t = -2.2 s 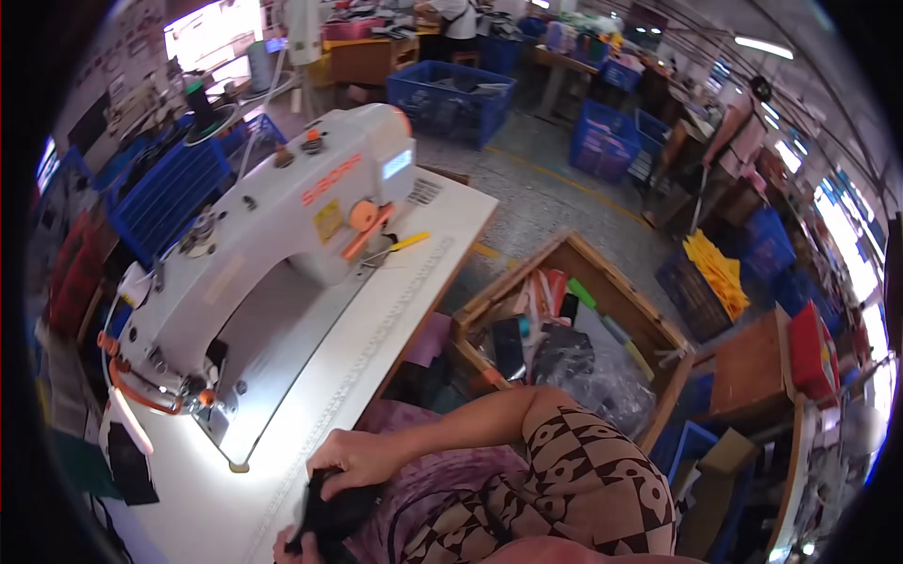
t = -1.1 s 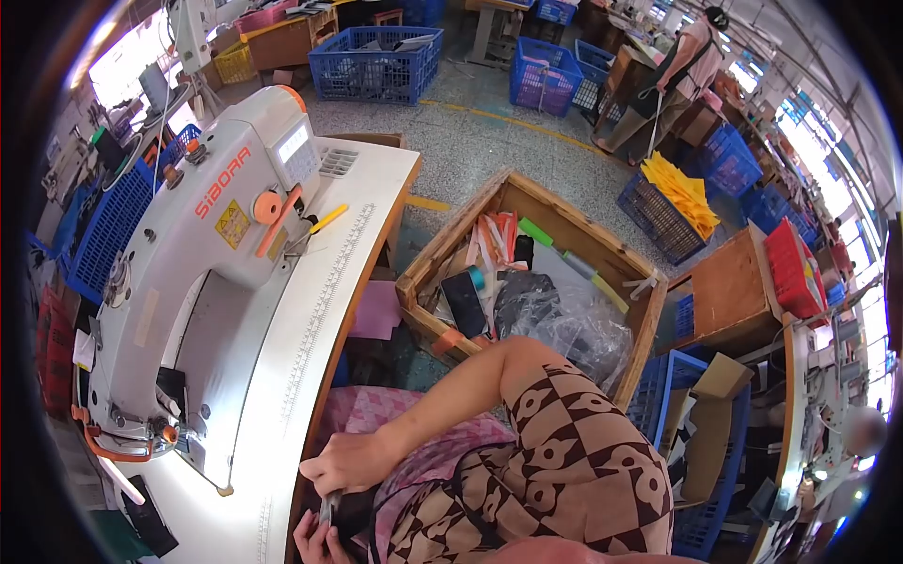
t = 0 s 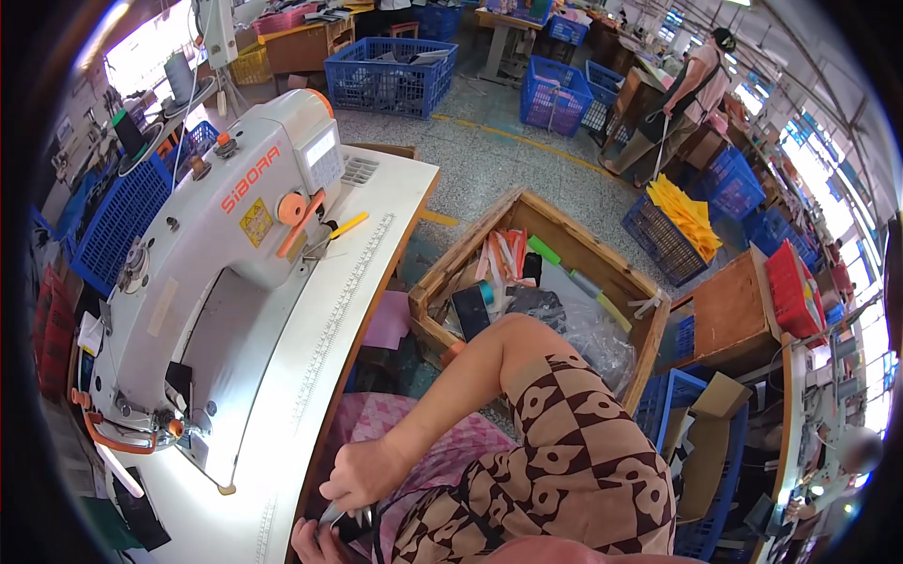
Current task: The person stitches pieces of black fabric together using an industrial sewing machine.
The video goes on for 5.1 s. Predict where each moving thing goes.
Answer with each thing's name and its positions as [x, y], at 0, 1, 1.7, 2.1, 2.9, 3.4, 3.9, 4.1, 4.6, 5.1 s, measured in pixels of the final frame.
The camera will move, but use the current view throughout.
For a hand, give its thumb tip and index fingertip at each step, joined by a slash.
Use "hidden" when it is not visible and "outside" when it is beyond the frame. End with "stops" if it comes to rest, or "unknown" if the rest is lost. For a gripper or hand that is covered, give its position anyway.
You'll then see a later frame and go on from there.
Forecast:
black fabric panel with logo: [353, 527] [354, 520] [336, 531] [300, 519] [265, 492] [257, 484] [255, 479] [254, 478] [247, 483] [238, 468]
metal thread snips: [333, 513] [332, 511] [304, 507] [278, 486] [238, 448] [231, 442] [236, 433] [237, 432] [236, 440] [226, 426]
left hand: [338, 523]/[322, 519] [347, 532]/[329, 522] [301, 527]/[291, 518] [241, 493]/[234, 507] [246, 483]/[218, 462] [239, 471]/[209, 449] [233, 468]/[204, 446] [233, 468]/[204, 447] [230, 471]/[207, 450] [214, 454]/[197, 440]
right hand: [354, 499]/[352, 493] [348, 496]/[346, 487] [317, 513]/[303, 506] [239, 475]/[216, 458] [229, 436]/[216, 444] [222, 429]/[209, 435] [232, 412]/[211, 433] [235, 409]/[212, 431] [229, 412]/[206, 438] [226, 403]/[199, 430]

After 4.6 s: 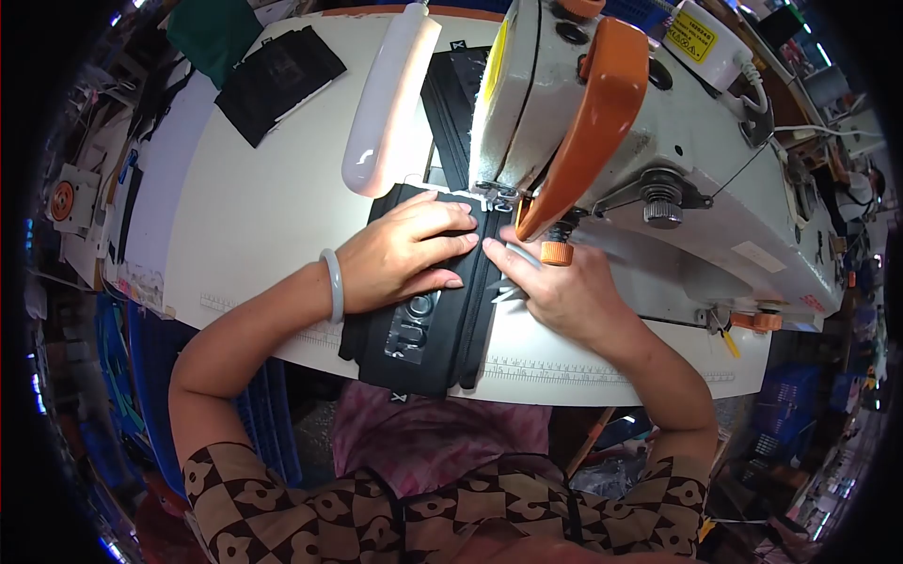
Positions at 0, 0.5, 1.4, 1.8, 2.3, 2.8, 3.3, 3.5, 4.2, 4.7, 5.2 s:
black fabric panel with logo: [426, 289] [441, 267] [445, 261] [445, 261] [445, 261] [442, 257] [446, 228] [448, 202] [448, 134] [450, 132] [398, 252]
black fabric panel with logo: [450, 113] [450, 113] [471, 69] [449, 54] [305, 63] stops
metal thread snips: [508, 290] [516, 263] hidden hidden hidden [508, 381] [512, 347] [512, 313] [518, 268] stops
left hand: [453, 287]/[471, 241] [468, 252]/[474, 212] [457, 110]/[441, 83] [427, 74]/[403, 67] [312, 81]/[294, 59] [446, 367]/[473, 340] [448, 335]/[472, 307] [451, 298]/[467, 276] [443, 221]/[470, 208] [469, 181]/[488, 159] [466, 213]/[460, 184]
right hand: [541, 268]/[490, 236] [546, 251]/[495, 216] [577, 184]/[576, 153] [572, 233]/[570, 201] [586, 241]/[569, 222] [509, 358]/[497, 348] [515, 321]/[500, 310] [521, 291]/[503, 280] [514, 261]/[522, 238] [531, 265]/[509, 234] [522, 250]/[499, 222]

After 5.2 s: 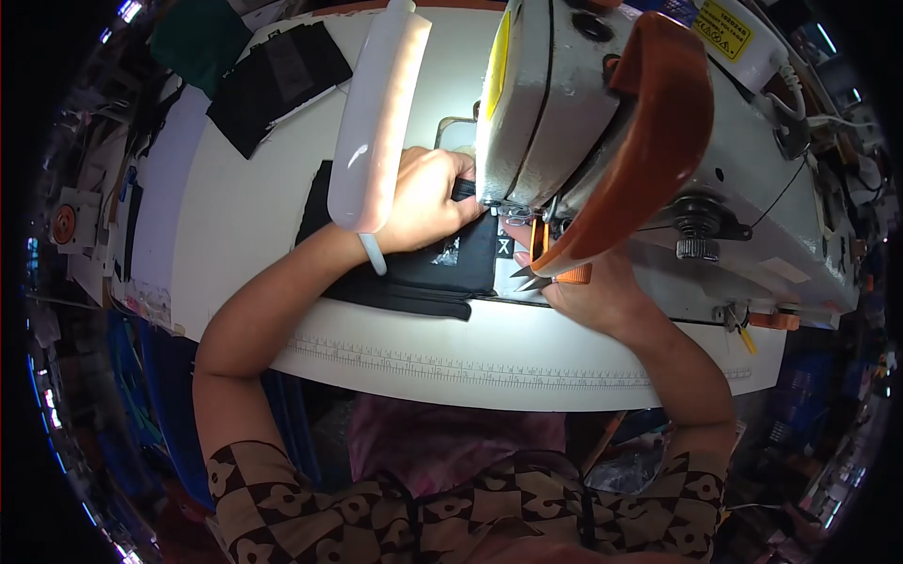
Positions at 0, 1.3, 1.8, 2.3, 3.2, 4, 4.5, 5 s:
black fabric panel with logo: [406, 258] [401, 167] [398, 169] [428, 295] [446, 305] [447, 307] [437, 311] [421, 319]
left hand: [474, 218]/[466, 187] [467, 222]/[475, 207] [470, 219]/[483, 203] [456, 254]/[472, 223] [461, 295]/[480, 245] [472, 310]/[479, 247] [463, 323]/[476, 256] [442, 336]/[464, 271]
right hand: [535, 254]/[510, 227] [541, 253]/[514, 227] [541, 252]/[519, 230] [556, 258]/[505, 229] [621, 308]/[630, 297] [864, 269]/[857, 259] [847, 307]/[844, 299] [852, 308]/[845, 294]

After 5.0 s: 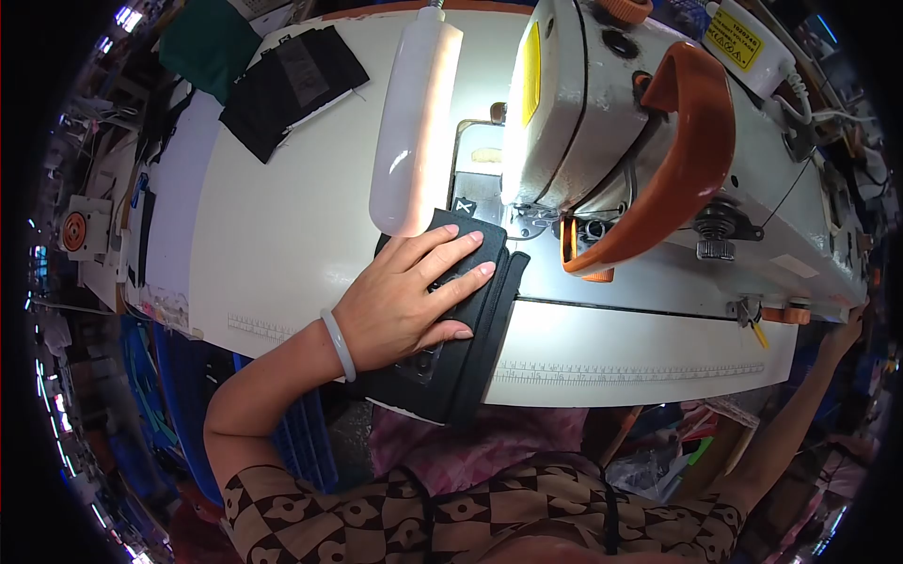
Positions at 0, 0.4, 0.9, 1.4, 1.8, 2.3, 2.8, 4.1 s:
black fabric panel with logo: [443, 319] [455, 318] [466, 309] [467, 305] [465, 303] [465, 302] [473, 288] [476, 140]
left hand: [466, 334]/[487, 270] [480, 330]/[497, 266] [499, 314]/[509, 246] [500, 311]/[508, 245] [496, 311]/[504, 245] [500, 308]/[502, 244] [503, 296]/[501, 246] [500, 206]/[505, 143]
right hand: [861, 302]/[854, 287] [856, 303]/[847, 290] [836, 299]/[835, 290] [851, 334]/[852, 322] [579, 296]/[557, 268] [562, 271]/[528, 256] [563, 268]/[530, 252] [561, 260]/[534, 236]

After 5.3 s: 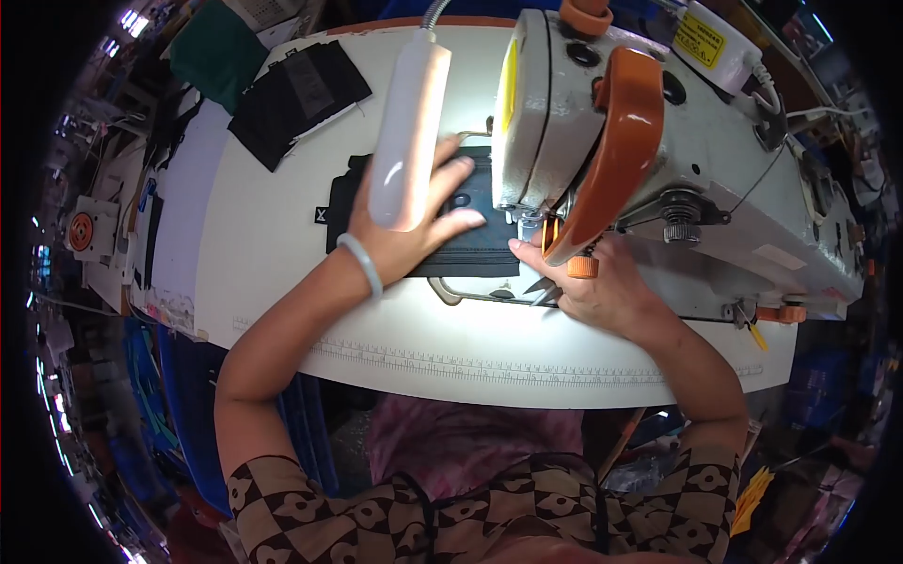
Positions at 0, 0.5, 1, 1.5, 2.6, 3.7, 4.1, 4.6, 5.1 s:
black fabric panel with logo: [430, 214] [427, 212] [446, 235] [449, 232] [426, 185] [474, 113] [483, 115] stops
metal thread snips: [545, 292] [550, 290] [550, 288] [551, 287] [548, 291] hidden hidden hidden [645, 323]
left hand: [460, 209]/[461, 165] [345, 247]/[344, 221] [381, 287]/[395, 259] [386, 286]/[400, 258] [478, 216]/[487, 198] [488, 166]/[496, 117] [187, 324]/[173, 308] [227, 415]/[225, 415] [237, 386]/[233, 399]
right hand: [568, 273]/[518, 252] [563, 270]/[516, 249] [557, 268]/[514, 247] [562, 268]/[515, 246] [562, 278]/[527, 250] [837, 336]/[835, 321] [696, 324]/[689, 319] [625, 308]/[621, 313] [626, 309]/[623, 314]

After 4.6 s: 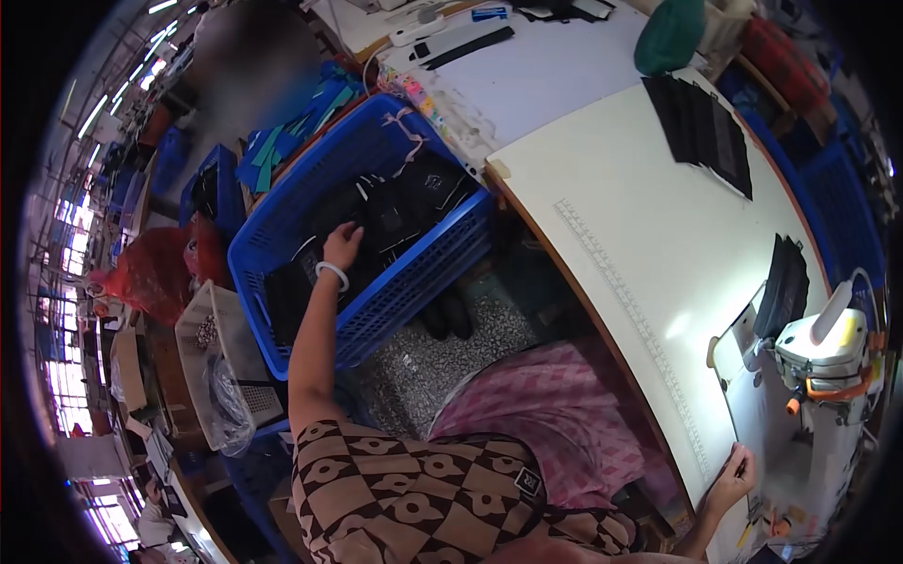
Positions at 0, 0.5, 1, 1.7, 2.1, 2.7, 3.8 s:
stack of black fabric panels: [384, 211] [386, 208] [391, 209] [364, 135] [497, 94] [492, 85] [492, 85]
left hand: [360, 227]/[351, 223] [391, 217]/[364, 218] [402, 214]/[410, 223] [356, 155]/[358, 143] [473, 90]/[457, 61] [405, 187]/[411, 198] [392, 185]/[413, 178]

